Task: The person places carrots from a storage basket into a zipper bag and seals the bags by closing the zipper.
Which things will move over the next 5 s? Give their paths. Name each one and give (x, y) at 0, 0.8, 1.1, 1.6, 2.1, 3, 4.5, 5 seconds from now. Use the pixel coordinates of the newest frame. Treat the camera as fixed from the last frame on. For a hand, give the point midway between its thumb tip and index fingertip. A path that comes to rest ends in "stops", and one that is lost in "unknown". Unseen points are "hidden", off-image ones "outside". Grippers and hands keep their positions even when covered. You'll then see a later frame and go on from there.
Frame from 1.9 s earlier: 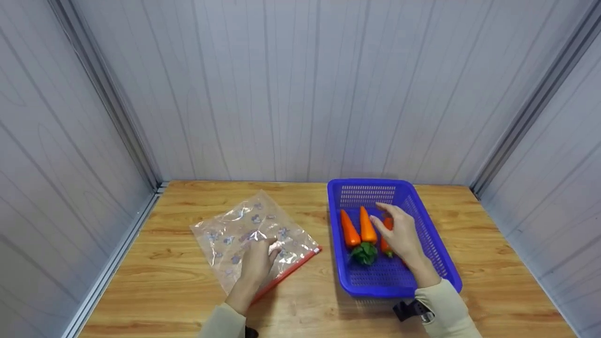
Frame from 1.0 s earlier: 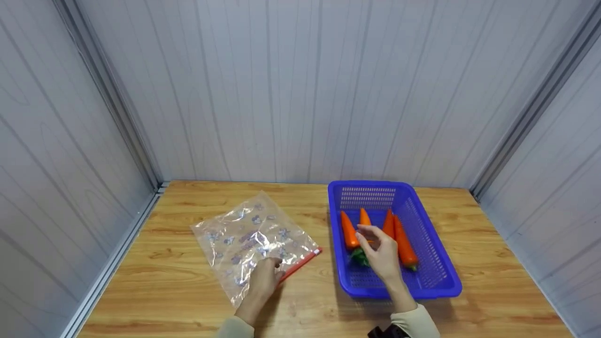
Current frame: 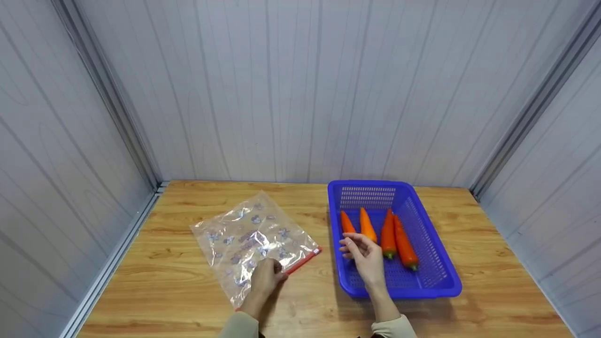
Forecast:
clear zipper bag with red seal: (254, 244) (255, 247) (258, 253) (265, 260) (269, 260) (281, 268) stops
left hand: (280, 272) (286, 264) (291, 259) (300, 253) (307, 248) (287, 241) (290, 237) (293, 238)
right hand: (342, 236) (329, 245) (321, 247) (310, 248) (308, 247) (327, 252) (327, 244) (340, 224)

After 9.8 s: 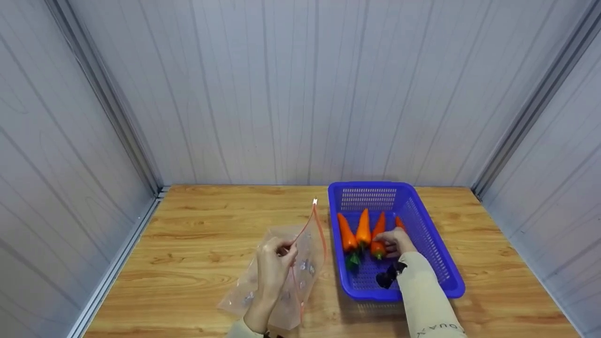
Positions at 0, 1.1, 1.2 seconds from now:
dark orange carrot with short stem: (378, 236) (373, 224) (371, 225)
right hand: (376, 237) (372, 222) (370, 224)

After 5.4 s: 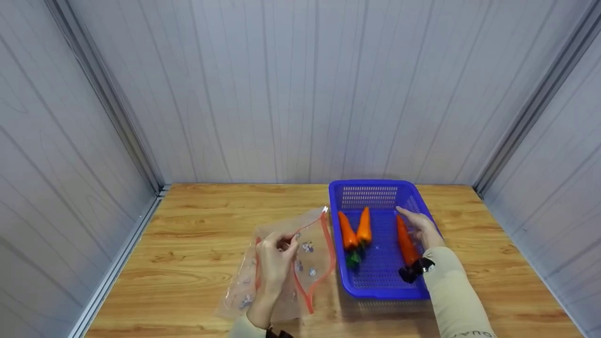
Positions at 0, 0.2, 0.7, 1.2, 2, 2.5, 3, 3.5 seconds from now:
dark orange carrot with short stem: (407, 244) (407, 243) (401, 243) (388, 242) (392, 243) (390, 241) (383, 236) (377, 223)
right hand: (398, 212) (397, 217) (402, 222) (396, 233) (388, 243) (389, 243) (382, 236) (378, 222)

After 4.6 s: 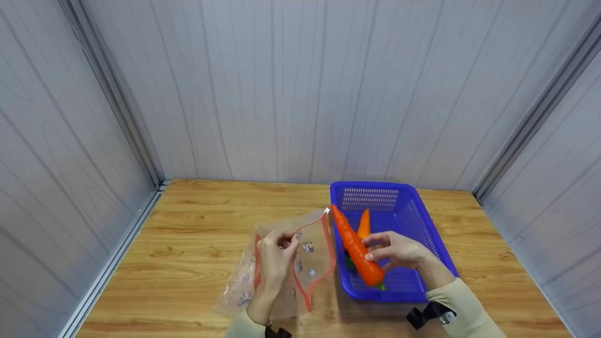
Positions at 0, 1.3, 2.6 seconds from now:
dark orange carrot with short stem: (257, 262) (256, 263) (240, 268)
dark orange carrot with short stem: (357, 249) (326, 262) (264, 274)
right hand: (359, 250) (326, 261) (319, 231)

